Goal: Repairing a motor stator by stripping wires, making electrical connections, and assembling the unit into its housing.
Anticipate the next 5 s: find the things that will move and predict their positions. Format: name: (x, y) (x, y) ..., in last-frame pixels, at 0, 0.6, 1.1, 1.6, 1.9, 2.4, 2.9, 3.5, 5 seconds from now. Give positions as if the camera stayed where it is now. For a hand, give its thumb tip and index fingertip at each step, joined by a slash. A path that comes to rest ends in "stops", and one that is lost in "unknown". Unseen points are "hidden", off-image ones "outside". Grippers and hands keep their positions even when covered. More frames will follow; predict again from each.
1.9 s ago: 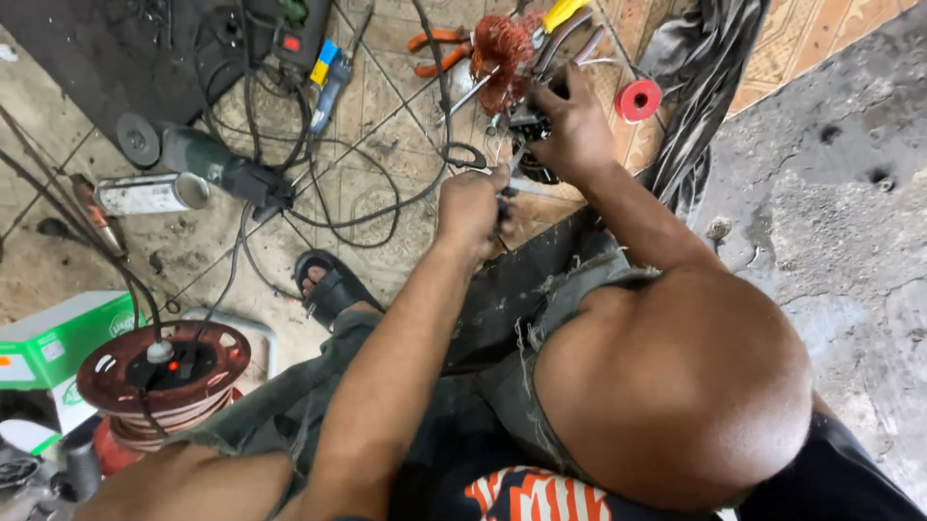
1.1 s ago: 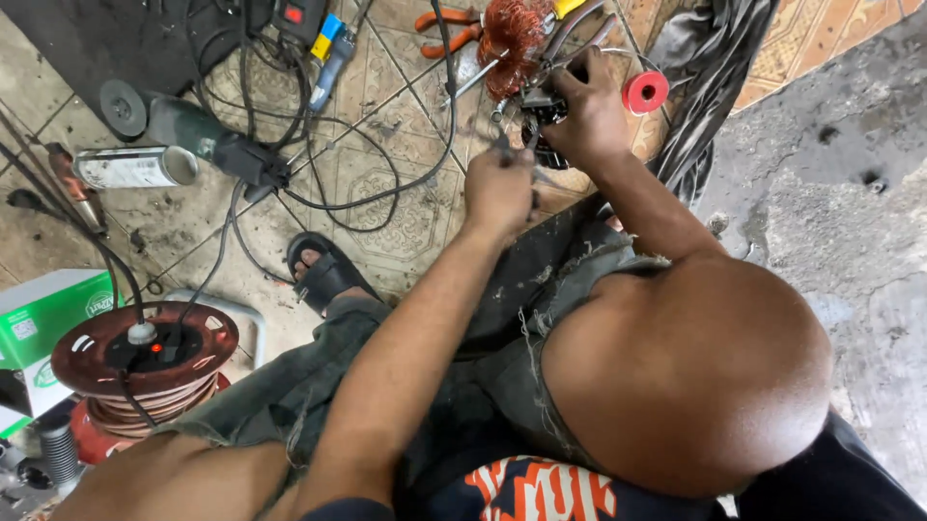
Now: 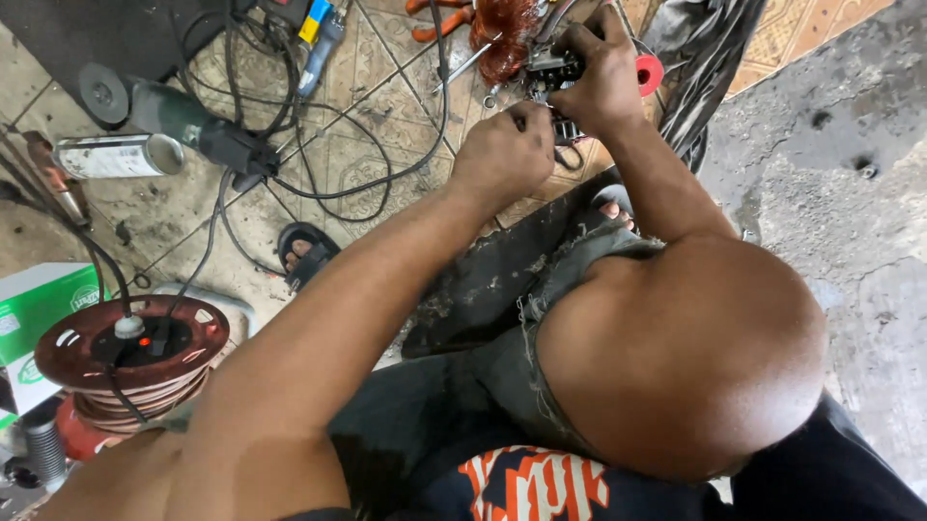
black-handled scissors: (550, 137) (519, 93) (539, 126) (546, 225) (544, 247) (532, 121) (538, 109) (564, 119) (517, 143)
left hand: (532, 142)/(519, 108) (520, 123)/(521, 128) (531, 149)/(529, 118) (526, 237)/(528, 226) (536, 269)/(526, 273) (525, 137)/(522, 139) (530, 130)/(522, 117) (536, 125)/(528, 127) (527, 156)/(516, 134)
right hand: (555, 87)/(558, 52) (558, 84)/(566, 40) (570, 75)/(589, 30) (565, 71)/(593, 25) (563, 80)/(580, 34) (566, 82)/(578, 36) (562, 86)/(580, 33) (554, 91)/(572, 45) (548, 97)/(531, 56)

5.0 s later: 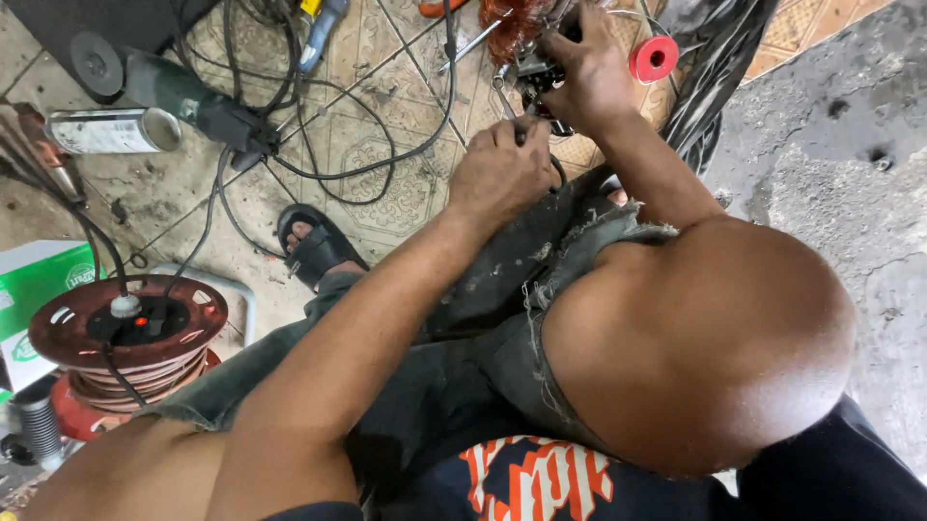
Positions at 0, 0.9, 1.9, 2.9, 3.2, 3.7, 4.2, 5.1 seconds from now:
round motor stator assembly: (547, 81) (553, 82) (553, 83) (547, 84) (536, 93) (544, 96) (555, 90) (577, 78)
black-handled scissors: (521, 133) (521, 85) (540, 113) (543, 128) (492, 131) (515, 116) (513, 129) (523, 243)
left hand: (531, 146)/(521, 123) (515, 121)/(513, 125) (514, 125)/(507, 119) (518, 138)/(510, 117) (498, 122)/(504, 131) (515, 146)/(500, 139) (512, 129)/(525, 145) (498, 227)/(494, 231)
right hand: (554, 88)/(539, 45) (551, 77)/(553, 35) (550, 90)/(553, 48) (547, 90)/(546, 51) (543, 86)/(543, 60) (547, 87)/(543, 53) (561, 88)/(563, 53) (572, 78)/(598, 33)

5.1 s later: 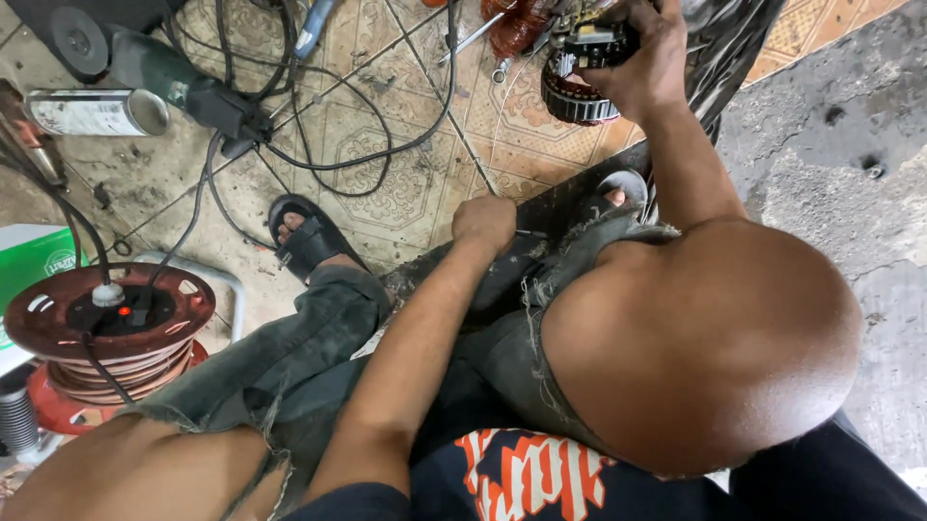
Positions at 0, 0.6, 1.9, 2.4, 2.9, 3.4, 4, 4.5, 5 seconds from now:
round motor stator assembly: (587, 67) (607, 104) (599, 127) stops
black-handled scissors: (524, 234) (492, 227) stops
carbon brush with thin wire lead: hidden (424, 146) hidden hidden hidden (255, 29) (254, 19) outside (226, 68)
left hand: (500, 217)/(494, 221) (434, 158)/(433, 153) (379, 104)/(381, 90) (419, 108)/(422, 116) (388, 48)/(382, 59) (180, 34)/(184, 8) (226, 34)/(220, 20) (99, 1)/outside (172, 32)/(142, 22)
right hand: (581, 66)/(610, 20) (613, 144)/(619, 102) outside unknown

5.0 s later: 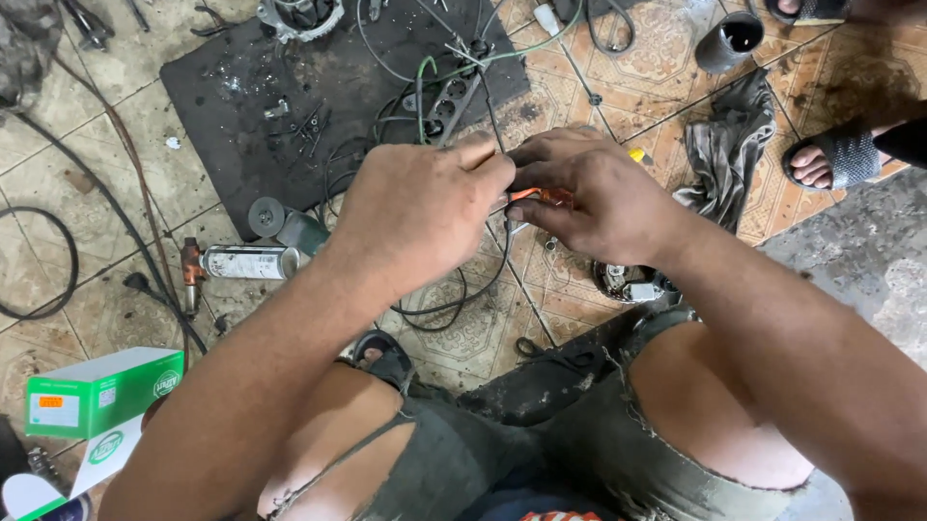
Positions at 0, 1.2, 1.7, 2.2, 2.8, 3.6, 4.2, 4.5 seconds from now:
carbon brush with thin wire lead: (505, 204) (507, 216) (547, 194) (576, 164) (551, 199) (578, 201) (569, 219) (557, 209)
left hand: (487, 188)/(475, 183) (489, 199)/(490, 179) (541, 228)/(554, 133) (584, 207)/(586, 204) (546, 215)/(552, 206) (561, 218)/(571, 209) (551, 231)/(557, 228) (536, 226)/(543, 219)
right hand: (526, 221)/(508, 196) (530, 219)/(556, 214) (542, 200)/(572, 184) (561, 186)/(595, 178) unknown

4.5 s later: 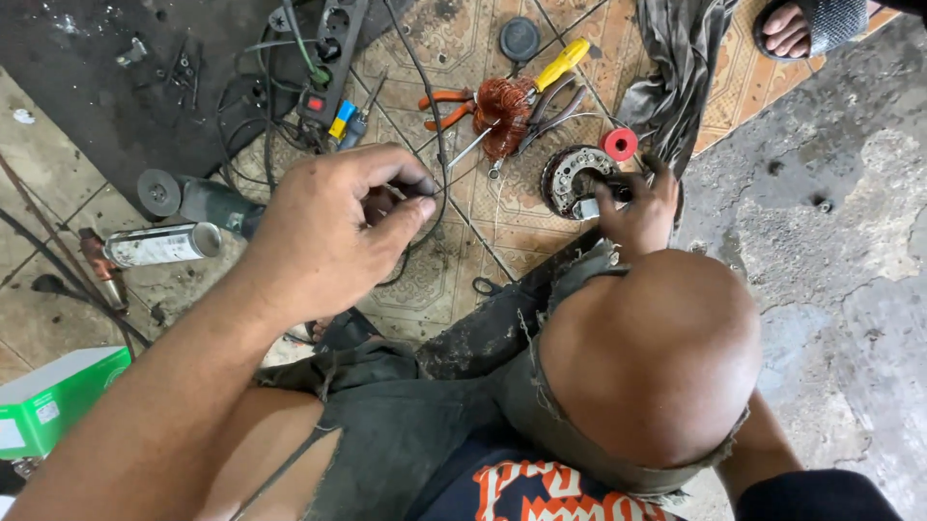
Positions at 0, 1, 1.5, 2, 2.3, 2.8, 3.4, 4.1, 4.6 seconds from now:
carbon brush with thin wire lead: (442, 190) (430, 229) (378, 377) (409, 384) (413, 373) (427, 377) (458, 371) (445, 372) (446, 373)
small metal coil spring: hidden (633, 171) (608, 298) (560, 306) (563, 309) (557, 311) (526, 330) (525, 327) (521, 334)
left hand: (419, 215)/(424, 206) (407, 235)/(405, 218) (357, 372)/(341, 372) (385, 378)/(362, 387) (391, 372)/(371, 381) (400, 376)/(386, 382) (449, 364)/(433, 378) (433, 365)/(412, 373) (432, 371)/(414, 379)
right hand: (600, 191)/(617, 185) (636, 191)/(651, 167) (560, 314)/(590, 286) (549, 340)/(576, 310) (556, 340)/(576, 309) (555, 345)/(573, 313) (518, 369)/(543, 340) (520, 358)/(550, 336) (518, 359)/(548, 345)

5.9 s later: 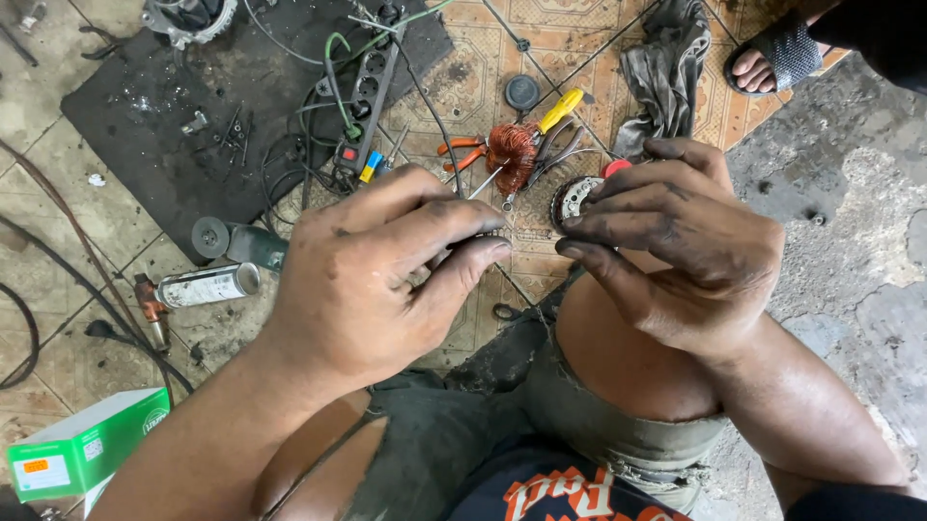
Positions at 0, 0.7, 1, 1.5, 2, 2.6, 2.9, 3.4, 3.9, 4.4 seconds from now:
round motor stator assembly: (575, 201) (575, 201) (575, 201) (575, 201) (575, 201) (573, 216) (550, 211) (586, 142) (463, 440) (471, 415)
carbon brush with thin wire lead: (507, 234) (540, 256) (547, 253) (565, 270) (479, 263) (397, 288) (427, 290) (372, 277) hidden hidden
left hand: (486, 245)/(489, 225) (538, 275)/(530, 270) (543, 274)/(536, 252) (552, 284)/(546, 278) (506, 263)/(499, 277) (395, 307)/(432, 260) (414, 304)/(433, 284) (379, 300)/(400, 257) (379, 466)/(405, 438) (450, 457)/(449, 422)
right hand: (562, 254)/(579, 242) (573, 260)/(583, 258) (571, 268)/(579, 262) (575, 294)/(592, 291) (727, 160)/(733, 157) (615, 207)/(599, 215) (581, 201)/(574, 213) (637, 95)/(605, 112) (508, 369)/(480, 389) (500, 375)/(471, 374)

